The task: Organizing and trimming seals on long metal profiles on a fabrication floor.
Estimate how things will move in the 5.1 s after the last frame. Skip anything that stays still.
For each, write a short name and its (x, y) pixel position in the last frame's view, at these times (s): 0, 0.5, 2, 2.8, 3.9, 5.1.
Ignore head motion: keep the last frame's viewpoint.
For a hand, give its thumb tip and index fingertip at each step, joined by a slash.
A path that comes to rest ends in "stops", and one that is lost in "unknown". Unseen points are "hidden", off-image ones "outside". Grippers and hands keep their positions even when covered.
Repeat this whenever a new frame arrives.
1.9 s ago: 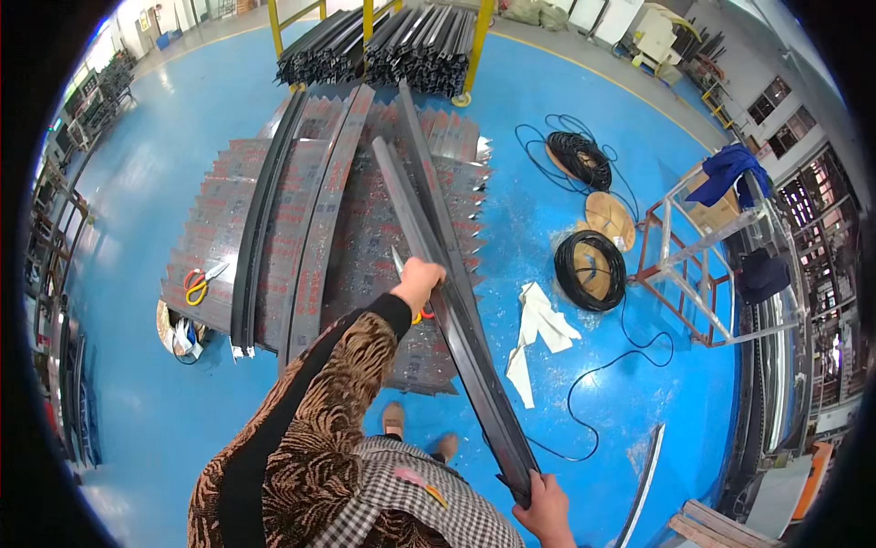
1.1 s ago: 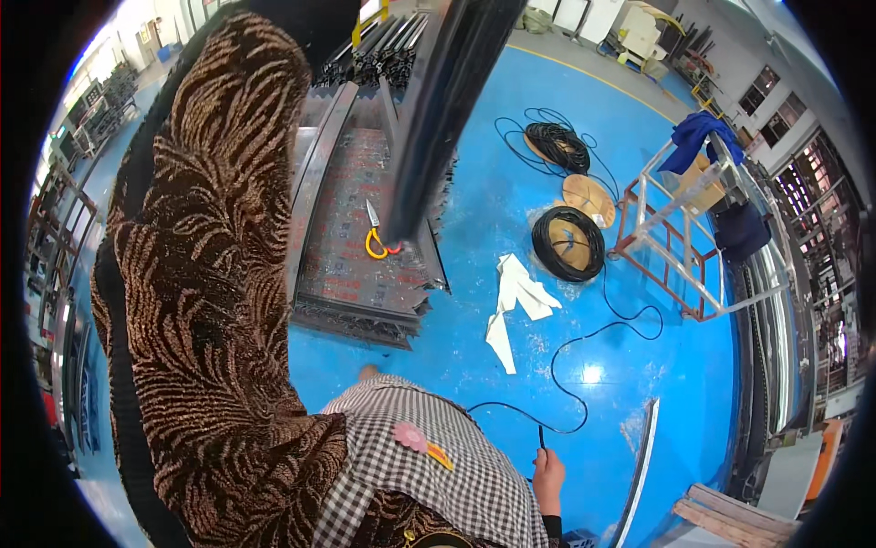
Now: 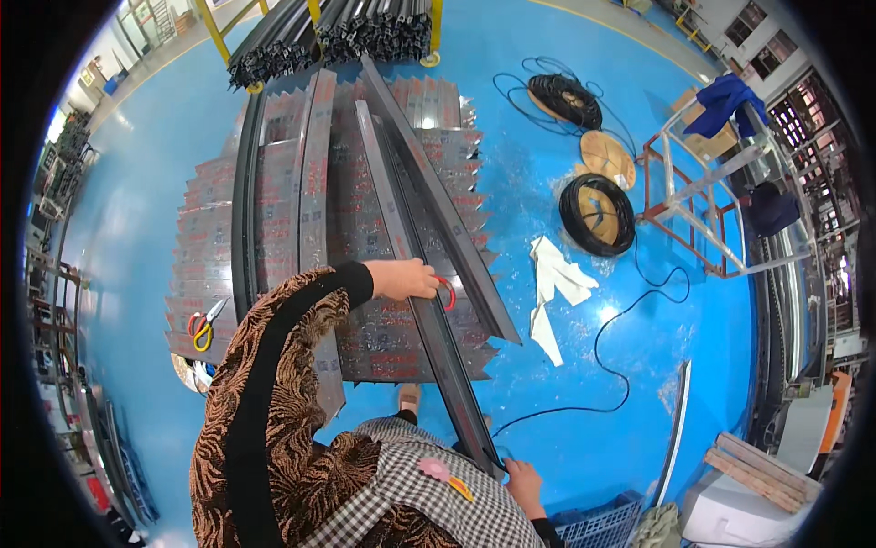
long dark grey metal profile: (415, 274) (401, 261) (430, 316) (439, 328) (433, 323) hidden
black rubber seal strip: (623, 384) (611, 374) (625, 428) (580, 422) (569, 463) (566, 461)
left hand: (414, 295)/(420, 293) (388, 246)/(394, 244) (499, 435)/(505, 428) (443, 381)/(462, 360) (431, 369)/(450, 357) unknown
right hand: (490, 477)/(507, 462) (461, 430)/(474, 422) (491, 441)/(489, 429) (500, 501)/(500, 500) (470, 455)/(472, 449) (469, 452)/(469, 451)

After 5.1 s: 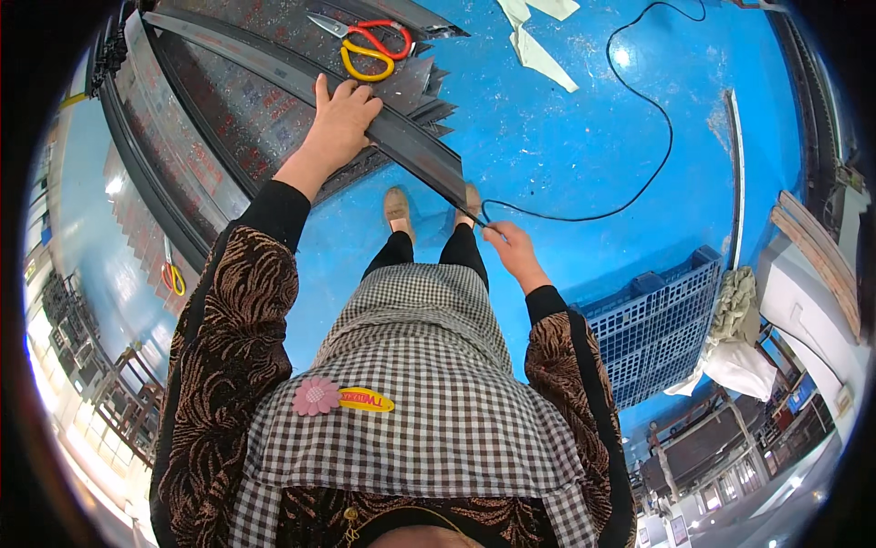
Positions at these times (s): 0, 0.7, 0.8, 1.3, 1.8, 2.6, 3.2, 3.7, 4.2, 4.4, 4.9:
long dark grey metal profile: hidden (308, 68) (307, 67) (278, 59) (290, 77) (296, 83) (274, 81) (265, 82) (279, 88) (282, 91) (274, 87)
black rubber seal strip: (623, 208) (664, 211) (667, 210) (657, 206) (640, 189) (631, 177) (624, 164) (610, 166) (601, 166) (591, 170) (587, 160)
right hand: (479, 226)/(481, 224) (470, 224)/(477, 232) (472, 224)/(480, 230) (474, 222)/(479, 221) (478, 224)/(482, 229) (479, 245)/(482, 246) (478, 240)/(479, 241) (470, 251)/(472, 252) (458, 248)/(461, 246) (469, 254)/(471, 251) (466, 251)/(468, 249)

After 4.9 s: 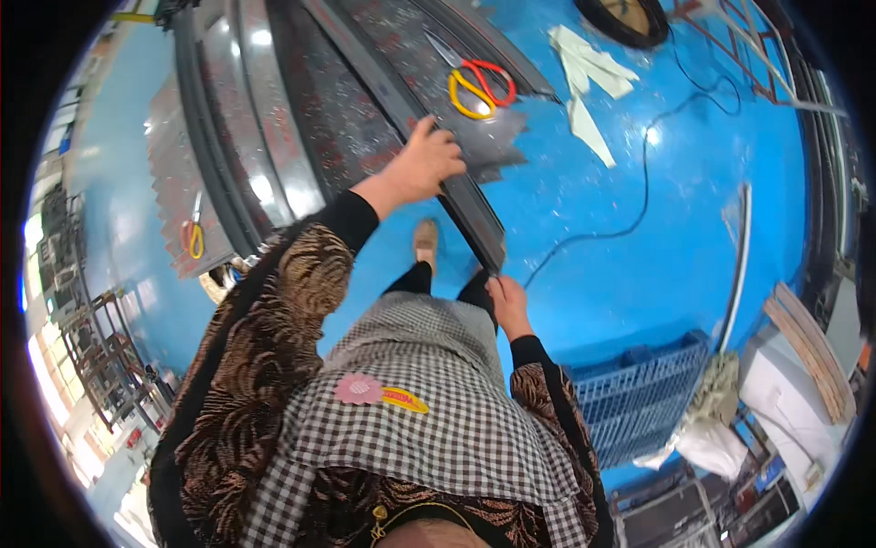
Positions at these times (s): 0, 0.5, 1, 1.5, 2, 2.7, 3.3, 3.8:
long dark grey metal profile: (391, 93) (363, 67) (368, 60) (395, 76) (410, 79) (396, 65) (379, 51) (384, 53)
black rubber seal strip: (623, 233) (619, 215) (619, 215) (609, 217) (614, 235) (610, 216) (597, 186) (580, 178)
left hand: (439, 176)/(449, 172) (315, 124)/(300, 97) (303, 129)/(294, 101) (445, 142)/(449, 104) (446, 139)/(450, 105) (451, 145)/(455, 108) (458, 144)/(457, 110) (461, 144)/(459, 110)
right hand: (499, 293)/(499, 293) (480, 231)/(494, 202) (466, 243)/(475, 216) (541, 262)/(540, 250) (500, 293)/(497, 288) (511, 300)/(509, 303) (512, 292)/(508, 295) (515, 291)/(513, 293)

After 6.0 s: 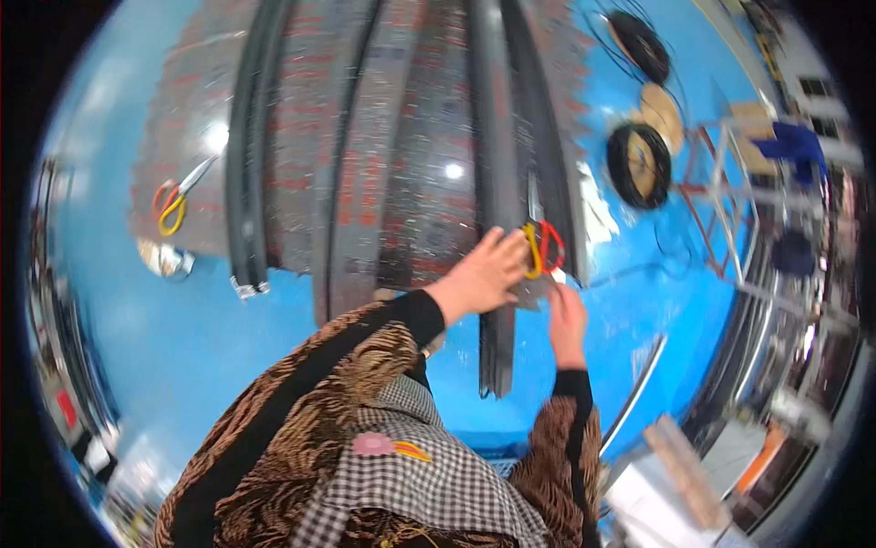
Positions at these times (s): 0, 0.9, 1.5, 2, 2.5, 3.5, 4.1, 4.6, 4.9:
long dark grey metal profile: (495, 171) (478, 187) stops
scissors with red and yellow handles: (539, 236) (533, 385) (435, 424) (436, 417) (430, 412) (549, 442) (645, 450) outside (575, 533)
black rubber seal strip: (623, 274) (623, 274) (528, 378) (528, 389) (528, 392) (615, 446) (634, 462) (581, 522) (587, 445)
left hand: (514, 298)/(526, 264) (504, 284)/(526, 259) (468, 381)/(475, 377) (461, 384)/(467, 387) (459, 385)/(465, 391) (558, 482)/(567, 479) (424, 545)/(437, 531) (226, 137)/(247, 132) (630, 434)/(623, 426)
right hand: (557, 299)/(555, 285) (517, 398)/(539, 378) (422, 431)/(428, 416) (425, 417)/(437, 401) (417, 414)/(425, 400) (529, 432)/(558, 420) (646, 440)/(653, 435) (596, 529)/(601, 526) (575, 514)/(582, 511)

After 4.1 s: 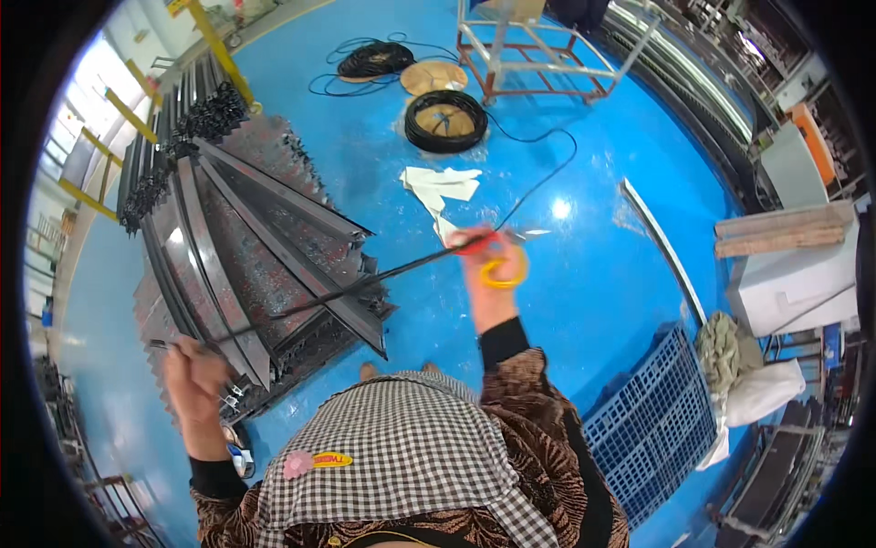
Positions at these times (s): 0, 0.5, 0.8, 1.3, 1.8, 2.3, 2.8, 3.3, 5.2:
scissors with red and yellow handles: (498, 251) (773, 403) (700, 391) (424, 291) (321, 317) (303, 300) (287, 288) stops
black rubber seal strip: (397, 270) (524, 374) (461, 307) (435, 373) (336, 363) (292, 360) (303, 332) (378, 287) (433, 375)
left hand: (163, 345)/(178, 352) (152, 317)/(157, 312) (294, 262)/(312, 263) (373, 323)/(384, 329) (286, 345)/(292, 346) (266, 352)/(269, 351) (264, 346)/(268, 342) (262, 359)/(260, 364) (279, 347)/(277, 356)
right hand: (506, 244)/(501, 233) (722, 363)/(723, 355) (680, 377)/(686, 366) (417, 307)/(419, 283) (323, 331)/(322, 315) (309, 305)/(313, 295) (281, 346)/(283, 342) (273, 352)/(283, 346) (450, 422)/(455, 419)

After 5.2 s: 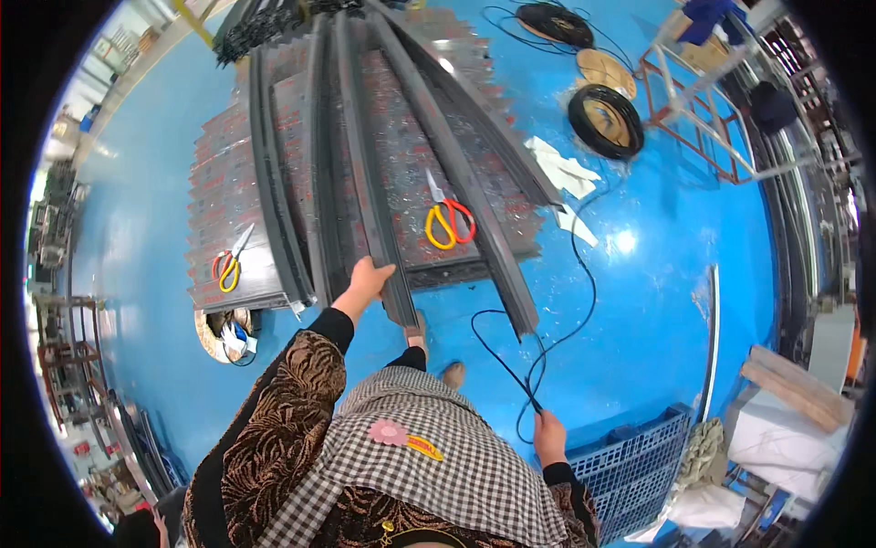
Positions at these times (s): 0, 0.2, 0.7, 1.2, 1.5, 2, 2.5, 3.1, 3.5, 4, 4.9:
long dark grey metal profile: (363, 164) (371, 157) (379, 169) (379, 169) (379, 169) (379, 169) (380, 182) (381, 185) (382, 192) stops
black rubber seal strip: (537, 367) (542, 384) (570, 441) (615, 472) (596, 466) (552, 421) (550, 419) (546, 421) (539, 423) stops
left hand: (392, 266)/(379, 273) (406, 266)/(394, 269) (538, 403)/(532, 398) (573, 431)/(575, 431) (529, 411)/(540, 408) (464, 368)/(477, 360) (412, 298)/(410, 297) (404, 268)/(412, 275) stops
right hand: (535, 419)/(537, 417) (549, 492)/(550, 495) (548, 456)/(541, 452) (548, 429)/(540, 421) (518, 412)/(515, 395) (457, 368)/(451, 352) (477, 380)/(480, 382) (465, 356)/(451, 366) (449, 357)/(438, 364) (447, 356)/(439, 364) (456, 353)/(446, 358)

